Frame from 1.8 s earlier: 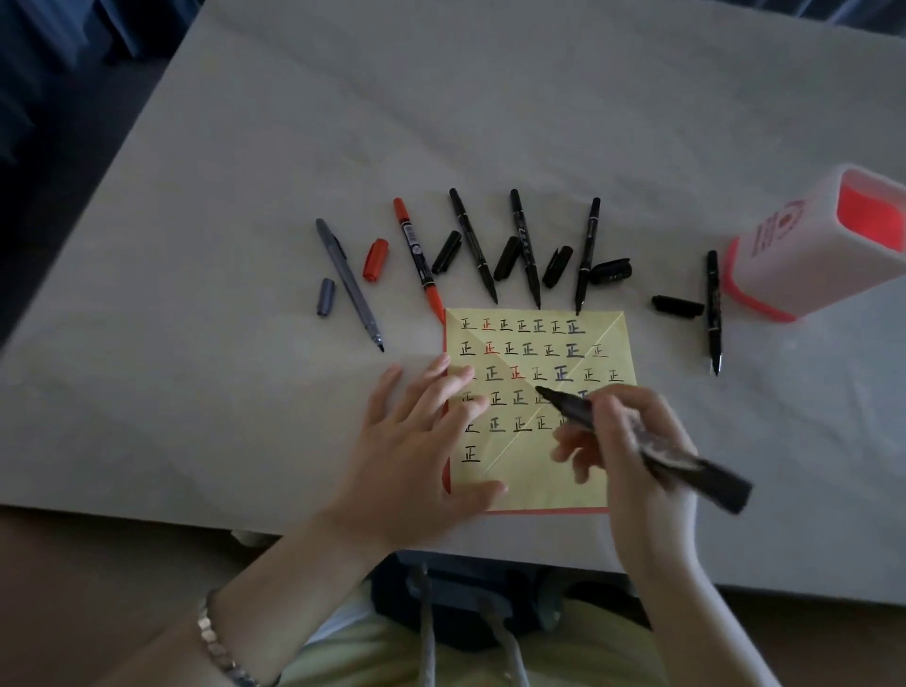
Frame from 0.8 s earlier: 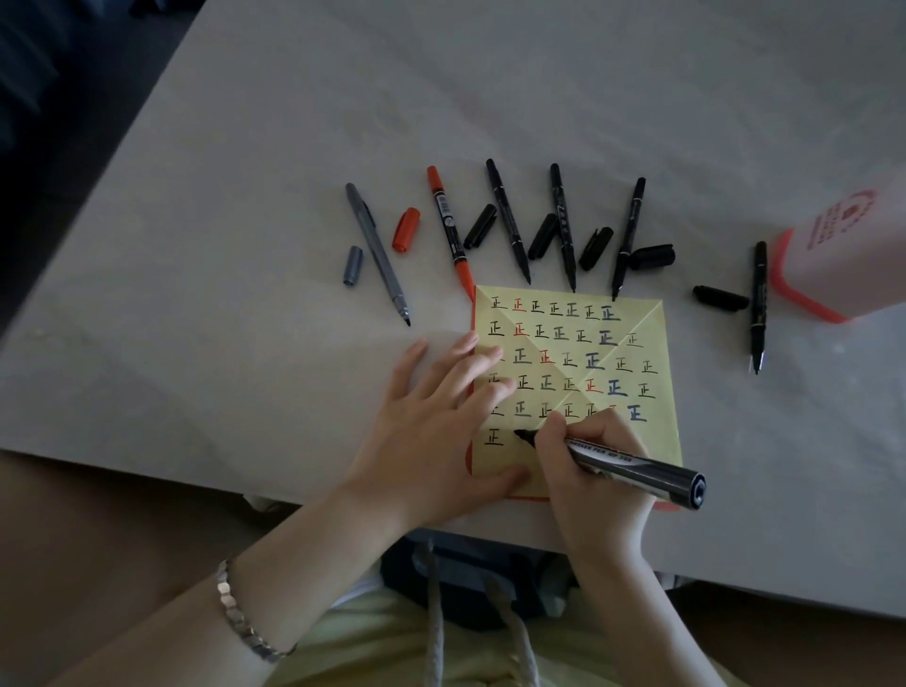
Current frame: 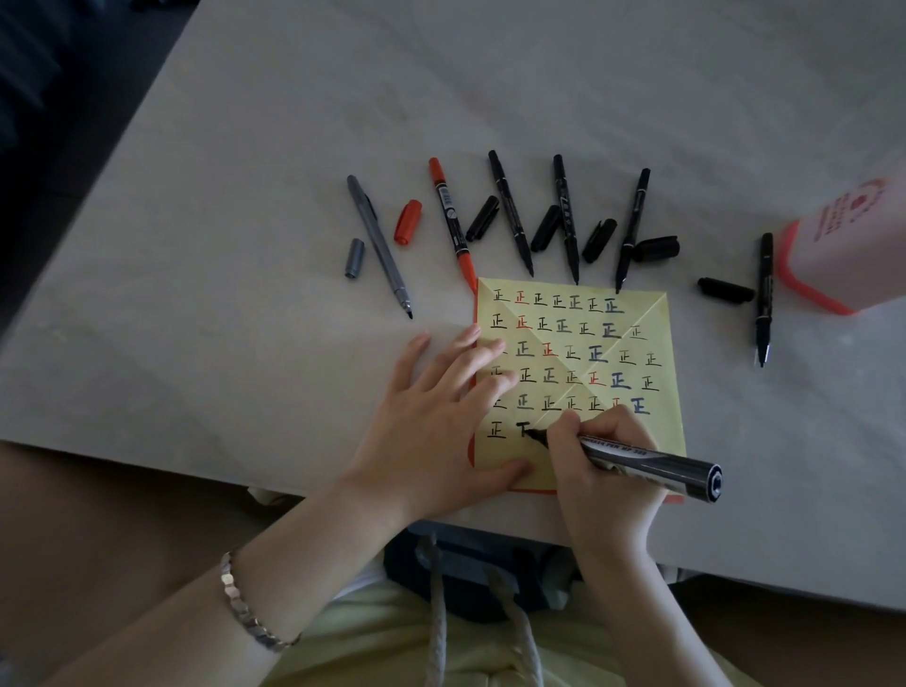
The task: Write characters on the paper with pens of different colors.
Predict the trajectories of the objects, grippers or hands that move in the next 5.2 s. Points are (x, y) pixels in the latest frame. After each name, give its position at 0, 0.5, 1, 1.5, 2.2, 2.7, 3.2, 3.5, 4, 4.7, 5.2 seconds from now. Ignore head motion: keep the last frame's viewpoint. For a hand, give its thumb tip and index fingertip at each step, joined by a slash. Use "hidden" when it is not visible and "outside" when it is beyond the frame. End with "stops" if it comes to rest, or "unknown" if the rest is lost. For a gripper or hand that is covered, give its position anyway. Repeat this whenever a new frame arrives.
thick black marker: (627, 460) (621, 459) (639, 463) (741, 376) (723, 246) (708, 251) stops
slim black marker: (633, 229) (633, 229) (633, 229) (633, 229) (633, 229) (633, 230) (735, 335) (670, 440) (681, 474) (661, 470) (668, 472)
right hand: (562, 416)/(573, 456) (557, 415)/(568, 454) (572, 416)/(583, 456) (672, 350)/(657, 362) (671, 234)/(724, 265) (642, 224)/(656, 228) (654, 321)/(689, 347) (587, 396)/(592, 394) (600, 411)/(614, 454) (585, 411)/(597, 454) (592, 411)/(601, 452)

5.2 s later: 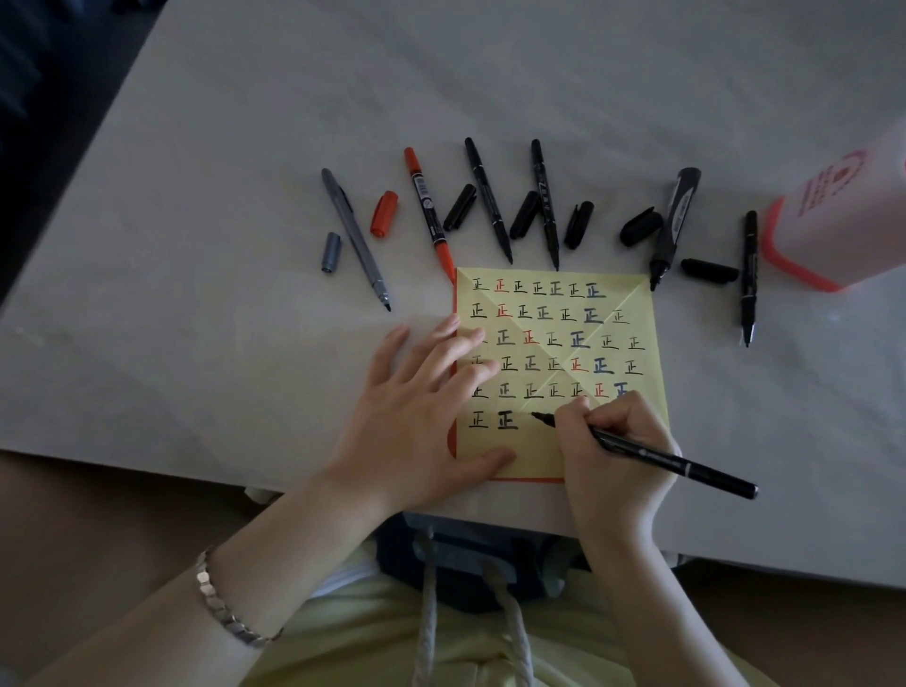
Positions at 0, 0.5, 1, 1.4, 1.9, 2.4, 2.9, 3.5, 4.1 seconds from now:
slim black marker: (646, 455) (645, 456) (647, 456) (648, 457) (643, 454) (648, 457) (688, 428) (693, 199) (615, 211)
left hand: (520, 450)/(496, 362) (520, 447)/(496, 362) (521, 445)/(496, 361) (520, 447)/(495, 362) (520, 449)/(495, 362) (520, 447)/(495, 363) (517, 453)/(510, 370) (545, 455)/(525, 356) (545, 451)/(528, 354)
right hand: (573, 397)/(582, 438) (579, 398)/(586, 440) (572, 405)/(586, 441) (572, 404)/(584, 442) (567, 404)/(582, 443) (569, 411)/(588, 449) (603, 357)/(617, 400) (659, 200)/(667, 204) (582, 204)/(597, 216)

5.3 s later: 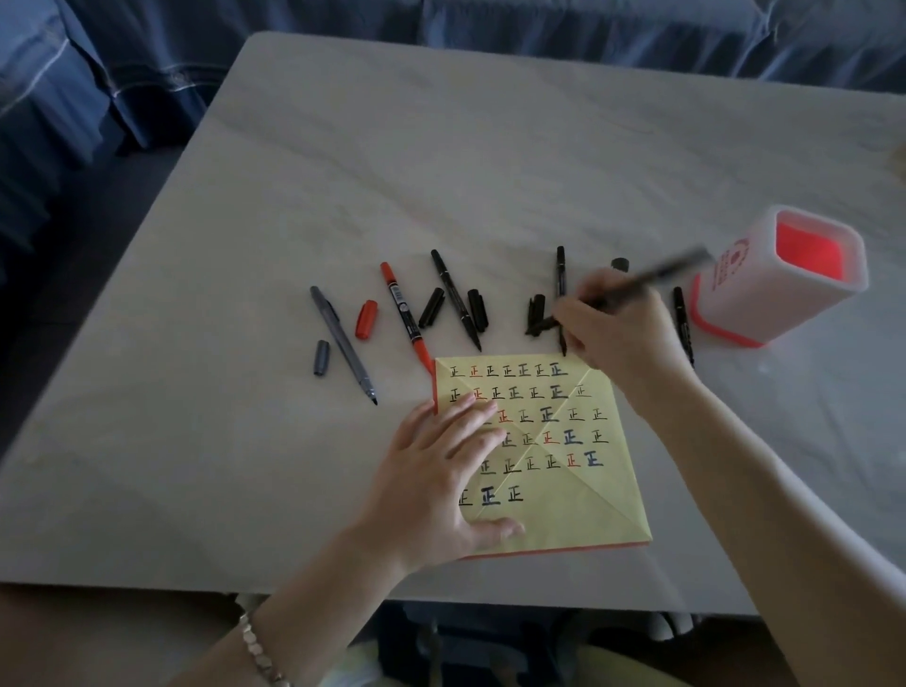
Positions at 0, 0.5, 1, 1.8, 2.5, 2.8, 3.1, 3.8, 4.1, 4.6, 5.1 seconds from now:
slim black marker: (620, 292) (665, 493) (641, 498) (638, 509) (641, 510) (636, 508) (634, 509) (651, 384) (560, 277) (501, 296) (501, 296)
slim black marker: (457, 300) (457, 300) (457, 300) (457, 300) (457, 300) (457, 300) (457, 300) (457, 300) (457, 300) (457, 300) (506, 305)
right hand: (557, 308)/(569, 322) (583, 440)/(584, 483) (569, 453)/(582, 496) (567, 460)/(576, 499) (571, 468)/(580, 505) (558, 471)/(574, 508) (557, 471)/(572, 507) (599, 369)/(589, 380) (538, 287)/(553, 314) (461, 291)/(481, 297) (492, 318)/(500, 349)

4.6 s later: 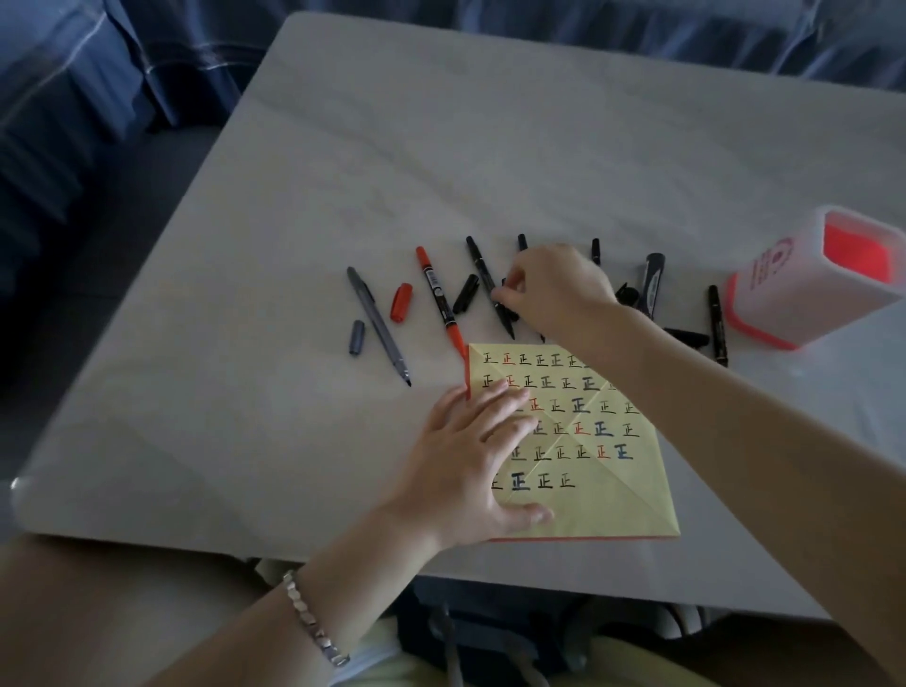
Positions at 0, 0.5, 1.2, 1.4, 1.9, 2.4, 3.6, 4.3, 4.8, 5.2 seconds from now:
slim black marker: (491, 288) (547, 293) (704, 498) (709, 482) (688, 497) (690, 498) (687, 500) (720, 462) (550, 266) (505, 286)
left hand: (558, 507)/(536, 414) (558, 508)/(536, 416) (581, 503)/(544, 419) (582, 501)/(552, 413) (582, 496)/(550, 413) (583, 497)/(550, 414) (581, 500)/(549, 413) (581, 500)/(552, 414) (580, 503)/(554, 415) (560, 477)/(546, 419)
right hand: (497, 279)/(516, 286) (531, 305)/(538, 337) (618, 437)/(630, 451) (624, 428)/(641, 479) (614, 449)/(630, 495) (616, 449)/(631, 497) (606, 459)/(623, 500) (641, 410)/(652, 445) (529, 269)/(549, 295) (490, 286)/(518, 290)

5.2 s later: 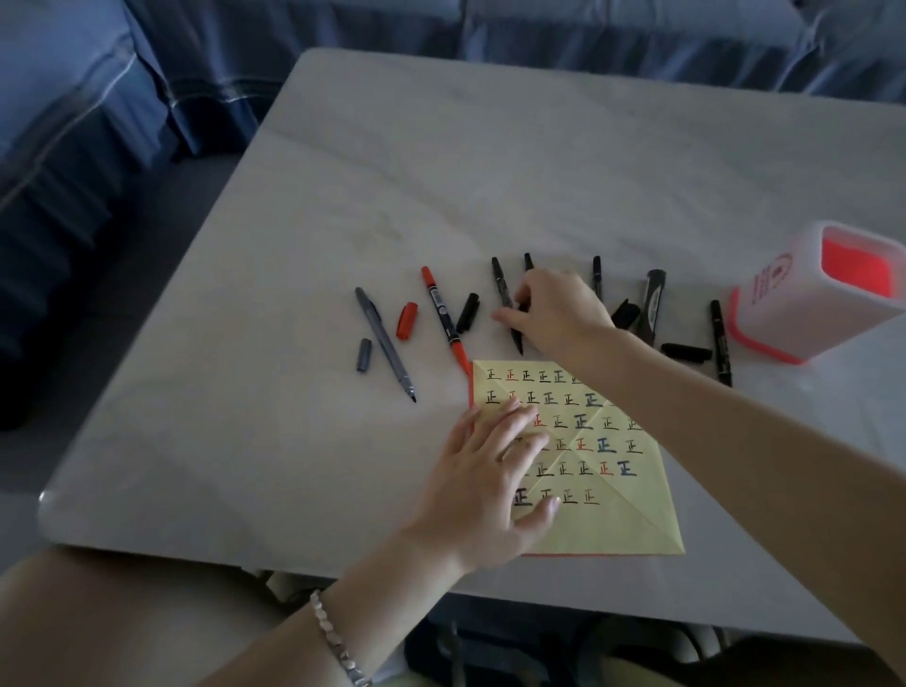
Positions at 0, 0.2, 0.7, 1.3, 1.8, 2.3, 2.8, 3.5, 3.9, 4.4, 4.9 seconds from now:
slim black marker: (507, 305) (485, 305) stops
red marker: (446, 320) (446, 320) (445, 329) (743, 415) (717, 507) (729, 525) (723, 524) (721, 524) (727, 526) (725, 524) (750, 528)
left hand: (562, 493)/(549, 435) (559, 499)/(547, 429) (524, 511)/(510, 437) (518, 511)/(509, 442) (602, 543)/(582, 460) stops
right hand: (493, 305)/(520, 308) (463, 304)/(474, 318) (445, 332)/(471, 324) (674, 416)/(699, 422) (666, 460)/(649, 456) (651, 469)/(663, 517) (645, 467)/(658, 517) (643, 472)/(657, 517) (649, 473)/(659, 518) (641, 474)/(650, 515) (671, 470)/(677, 510)

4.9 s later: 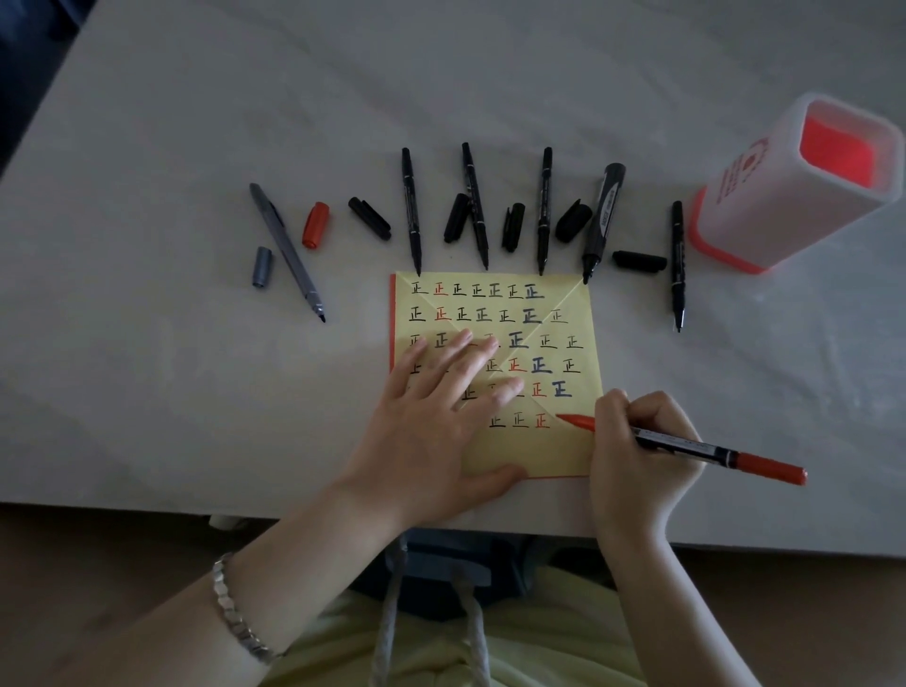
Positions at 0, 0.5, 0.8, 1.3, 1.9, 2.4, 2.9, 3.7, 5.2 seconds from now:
red marker: (682, 446) (669, 326) (480, 134) (359, 220) stops
gray pen: (289, 252) (289, 252) (289, 252) (289, 252) (309, 237) (712, 372) (719, 434) (679, 439) (687, 443)
left hand: (526, 467)/(516, 378) (336, 294)/(338, 256) (206, 287)/(217, 259) (216, 292)/(230, 276) (219, 286)/(225, 275) (337, 298)/(316, 246) (528, 457)/(522, 404) stops
right hand: (608, 389)/(608, 431) (576, 308)/(579, 309) (418, 165)/(429, 203) (328, 224)/(354, 204) (296, 254)/(326, 252) (611, 336)/(603, 342) (617, 376)/(621, 409) (596, 388)/(605, 433) (599, 403)/(610, 444)

